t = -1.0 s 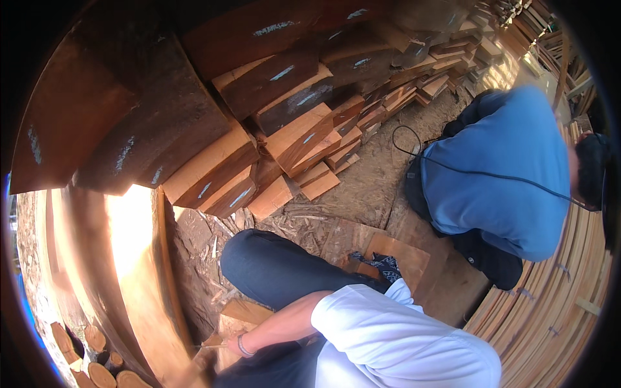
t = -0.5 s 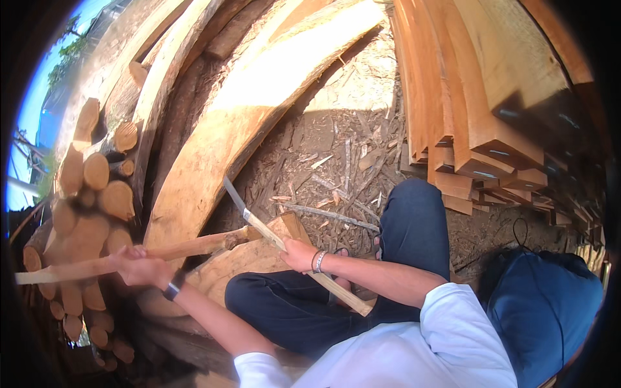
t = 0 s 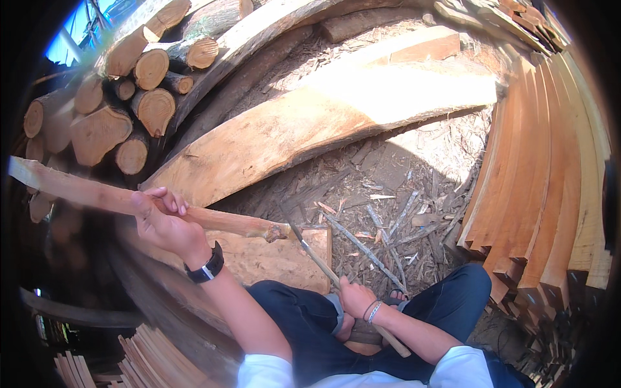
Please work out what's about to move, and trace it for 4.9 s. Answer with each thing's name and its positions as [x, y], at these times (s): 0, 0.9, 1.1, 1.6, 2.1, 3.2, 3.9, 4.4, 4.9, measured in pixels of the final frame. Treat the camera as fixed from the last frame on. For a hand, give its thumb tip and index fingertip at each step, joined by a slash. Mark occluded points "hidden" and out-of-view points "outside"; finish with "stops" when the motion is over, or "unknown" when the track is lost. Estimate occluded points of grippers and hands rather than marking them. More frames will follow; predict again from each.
long wooden stick: [160, 208] [141, 207] [139, 208] [139, 208] [136, 218] [135, 233] [154, 239] stops
long blade with wooden handle: [342, 285] [337, 269] [340, 282] [342, 254] [338, 280] stops
left hand: [131, 197]/[161, 191] [143, 204]/[176, 198] [143, 206]/[177, 201] [151, 204]/[183, 198] [147, 216]/[181, 206] [135, 230]/[164, 217] [122, 235]/[148, 224] stops
right hand: [342, 293]/[348, 286] [343, 288]/[351, 279] [343, 294]/[350, 286] [352, 282]/[361, 274] [345, 296]/[352, 287] [341, 299]/[348, 291] [343, 298]/[345, 288] stops

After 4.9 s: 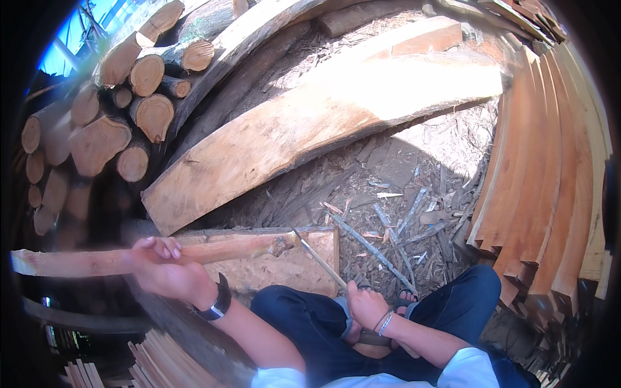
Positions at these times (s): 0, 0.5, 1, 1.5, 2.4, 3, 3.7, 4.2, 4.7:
long wooden stick: [157, 258] [159, 260] [155, 260] [152, 260] [150, 260] [152, 261] [153, 259] [154, 280] [154, 293]
long blade with wooden handle: [349, 289] [348, 289] [339, 273] [349, 285] [341, 275] [339, 272] [346, 293] [355, 259] [345, 254]
left hand: [121, 259]/[150, 244] [122, 256]/[150, 241] [119, 262]/[148, 246] [122, 260]/[150, 244] [122, 260]/[150, 244] [123, 260]/[150, 244] [123, 258]/[151, 243] [113, 283]/[129, 268] [116, 304]/[130, 291]
right hand: [355, 302]/[355, 292] [357, 301]/[357, 292] [357, 299]/[358, 291] [359, 297]/[360, 289] [359, 297]/[360, 289] [359, 296]/[360, 288] [354, 304]/[355, 296] [353, 272]/[352, 269] [352, 272]/[360, 272]

